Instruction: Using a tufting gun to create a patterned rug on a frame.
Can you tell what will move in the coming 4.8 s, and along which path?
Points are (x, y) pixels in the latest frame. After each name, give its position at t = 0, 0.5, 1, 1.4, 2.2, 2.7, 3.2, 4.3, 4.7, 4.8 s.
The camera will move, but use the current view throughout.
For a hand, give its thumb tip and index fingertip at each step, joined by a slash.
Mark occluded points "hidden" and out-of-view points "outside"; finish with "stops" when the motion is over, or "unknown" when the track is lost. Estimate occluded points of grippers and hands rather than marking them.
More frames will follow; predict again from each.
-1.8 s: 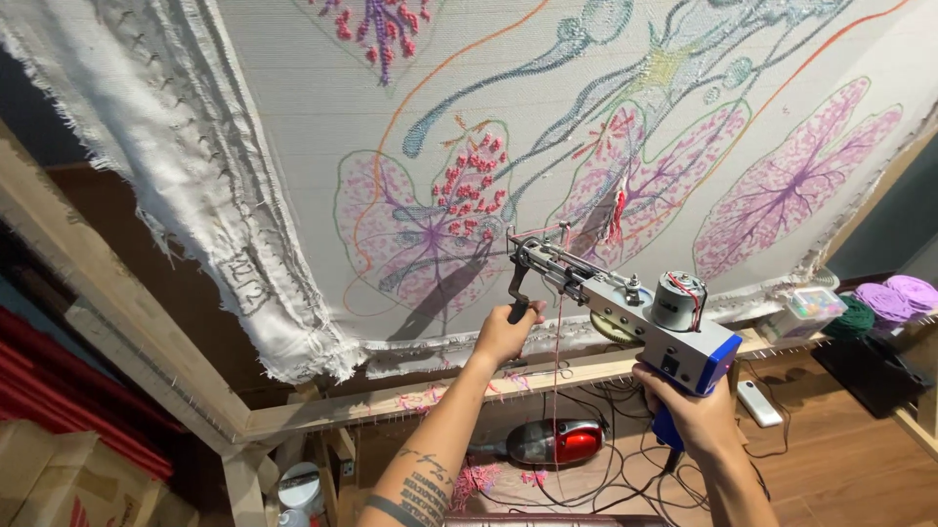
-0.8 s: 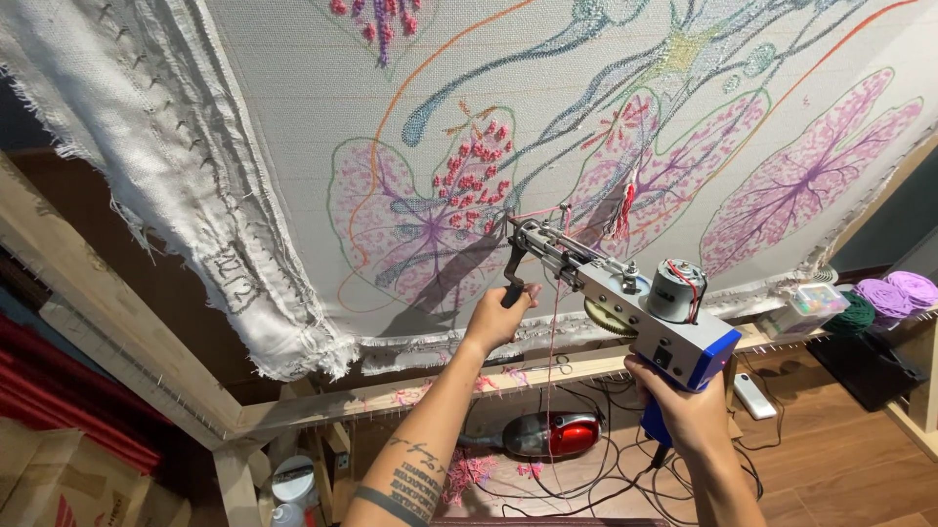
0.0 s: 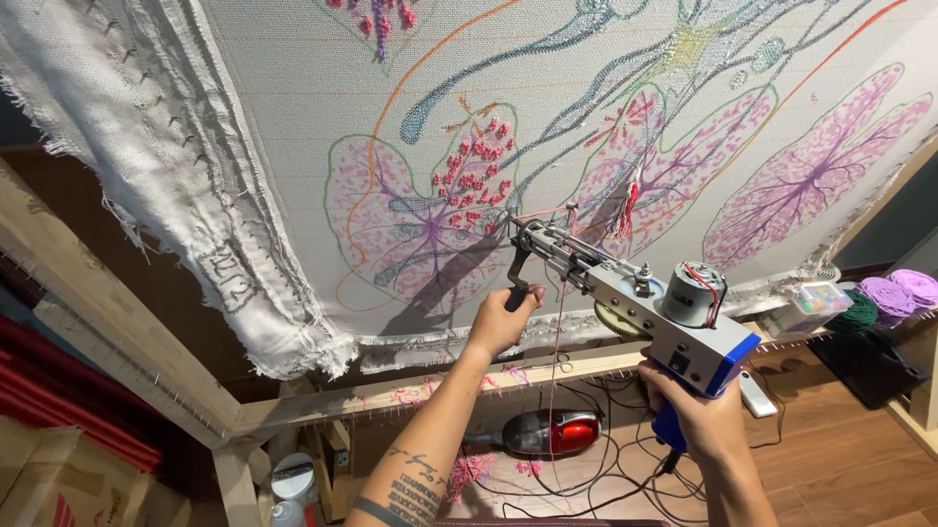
silver and blue tufting gun: (645, 309) (644, 309) (611, 287) (581, 279) (595, 265) (610, 263) (691, 295) (468, 456) (435, 508) (436, 523)
pink yarn strand: (555, 359) (556, 360) (547, 342) (535, 336) (541, 325) hidden hidden (565, 407) (536, 440) (538, 450)
left hand: (536, 298)/(540, 301) (537, 299)/(538, 311) (521, 276)/(523, 284) (517, 260)/(516, 267) (519, 252)/(522, 263) (527, 247)/(532, 253) (574, 277)/(585, 301) (402, 405)/(396, 397) (393, 452)/(391, 474) (393, 465)/(393, 488)
right hand: (645, 375)/(651, 355) (645, 375)/(651, 358) (606, 349)/(631, 325) (583, 341)/(593, 316) (582, 315)/(589, 321) (597, 316)/(604, 318) (722, 356)/(709, 342) (560, 406)/(552, 393) (534, 445)/(535, 440) (539, 453)/(540, 449)

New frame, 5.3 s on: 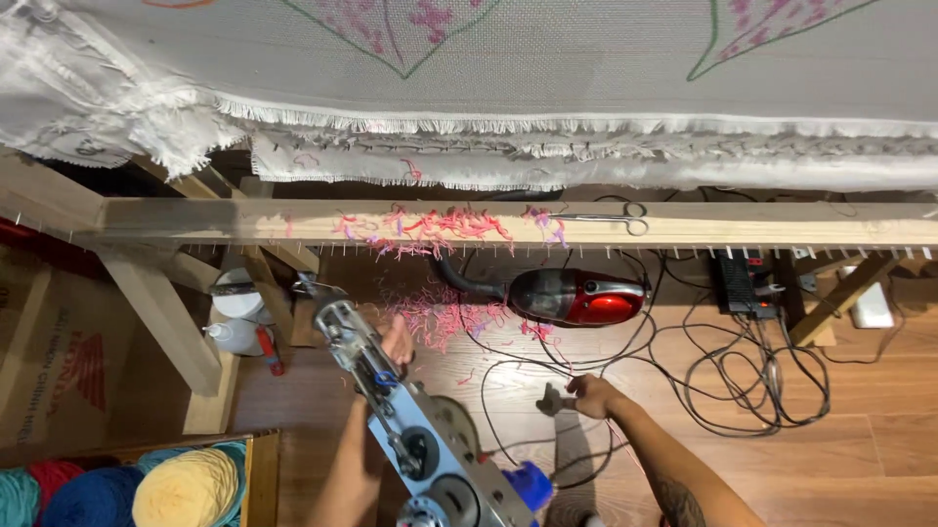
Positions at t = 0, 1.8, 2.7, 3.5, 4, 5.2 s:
pink yarn strand: (569, 392) (364, 358) hidden hidden hidden hidden
right hand: (561, 402)/(568, 391) (363, 337)/(342, 353) unknown

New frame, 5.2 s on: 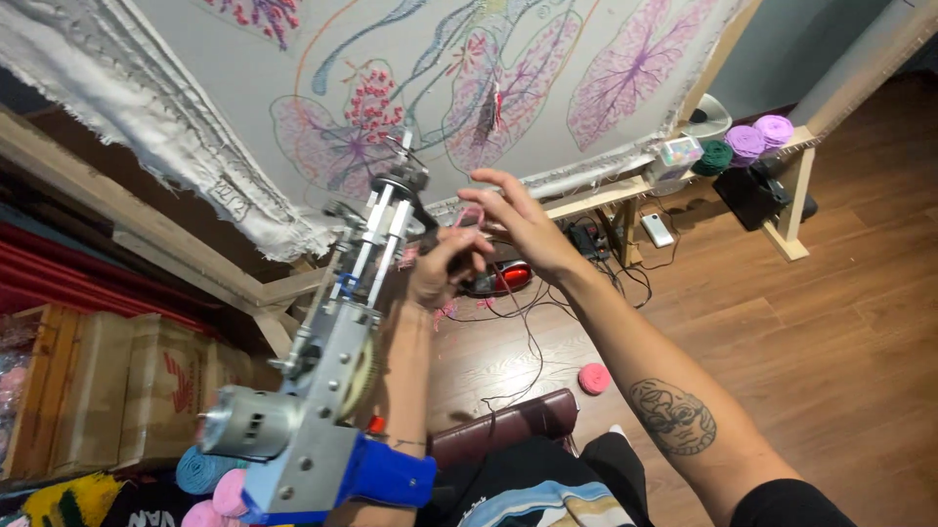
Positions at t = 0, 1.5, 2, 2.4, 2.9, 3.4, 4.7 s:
silver and blue tufting gun: (334, 366) (178, 418) (279, 394) (343, 400) (405, 397) (386, 403) (461, 282)
pink yarn strand: (469, 222) (356, 332) (375, 278) (395, 232) (421, 248) (408, 236) hidden
left hand: (468, 230)/(488, 243) (276, 252)/(283, 278) (357, 241)/(365, 261) (394, 264)/(399, 275) (406, 280)/(408, 282) (324, 283)/(348, 269) (336, 296)/(336, 322)

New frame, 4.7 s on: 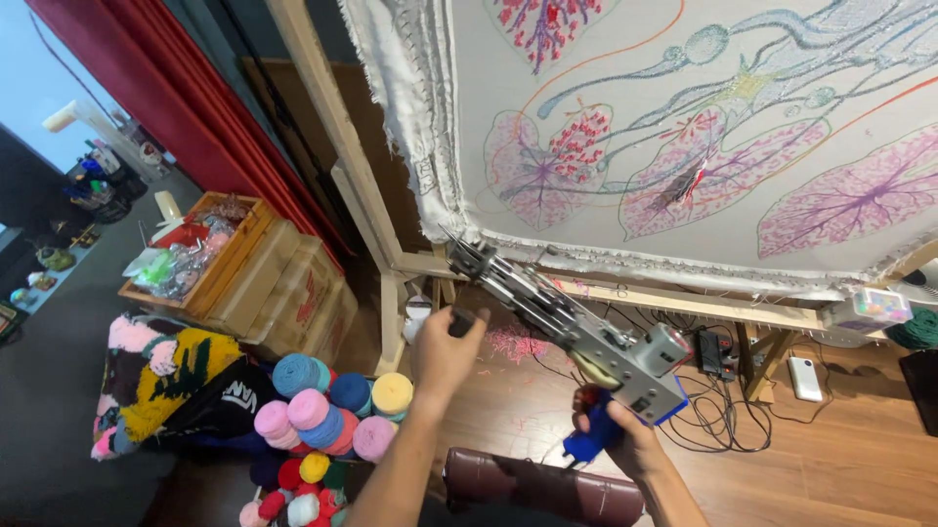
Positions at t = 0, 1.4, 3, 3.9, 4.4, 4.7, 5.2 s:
silver and blue tufting gun: (601, 356) (827, 314) (486, 288) (435, 202) (461, 206) (478, 208) (508, 211)
left hand: (485, 314)/(472, 336) (753, 299)/(750, 325) (409, 231)/(397, 240) (327, 208)/(333, 204) unknown
right hand: (611, 407)/(587, 379) (842, 332)/(800, 356) unknown

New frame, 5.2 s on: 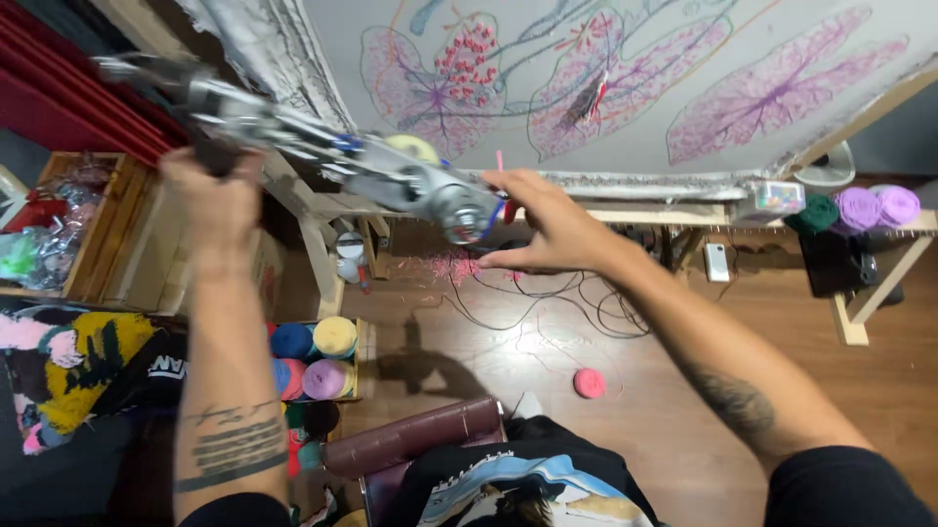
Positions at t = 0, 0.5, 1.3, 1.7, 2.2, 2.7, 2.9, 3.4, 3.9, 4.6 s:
silver and blue tufting gun: (359, 164) (459, 191) (462, 317) (466, 323) (456, 330) (462, 337) (465, 341) (456, 344) (447, 347) (445, 341)
pink yarn strand: (500, 164) (511, 191) (530, 237) (466, 213) (428, 230) (431, 224) (436, 222) (461, 271) (447, 238) (433, 196)
left hand: (259, 159)/(199, 148) (354, 150)/(350, 170) (393, 212)/(422, 237) (386, 236)/(403, 243) (394, 247)/(401, 252) (406, 249)/(410, 265) (416, 251)/(412, 267) (431, 230)/(437, 241) (394, 216)/(408, 230) (404, 212)/(417, 174)
right hand: (487, 262)/(479, 177) (510, 268)/(527, 233) (548, 250)/(529, 264) (470, 217)/(473, 194) (433, 242)/(441, 224) (431, 228)/(436, 199) (431, 227)/(426, 191) (428, 238)/(417, 231) (434, 258)/(414, 218) (409, 168)/(400, 147)

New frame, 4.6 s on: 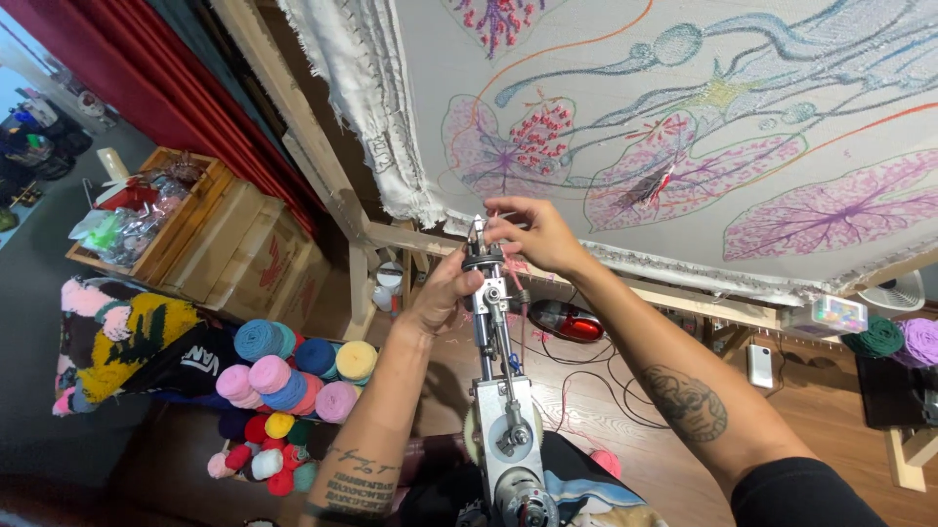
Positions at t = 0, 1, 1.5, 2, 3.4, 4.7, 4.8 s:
silver and blue tufting gun: (503, 404) (483, 403) (476, 411) (474, 414) (464, 416) stops
pink yarn strand: (506, 256) (483, 282) (481, 296) (480, 295) (457, 283) stops
yarn threader with red and white tassel: (661, 184) (588, 163) (441, 236) (436, 236) (395, 267) (394, 255) (390, 260)
left hand: (489, 273)/(503, 237) (446, 288)/(461, 235) (446, 284)/(458, 269) (448, 283)/(454, 281) (418, 290)/(445, 241) stops
right hand: (489, 227)/(484, 205) (584, 130)/(588, 127) (452, 235)/(441, 233) (444, 241)/(440, 241) (466, 242)/(462, 227) (460, 272)/(459, 255) (457, 268)/(455, 254)

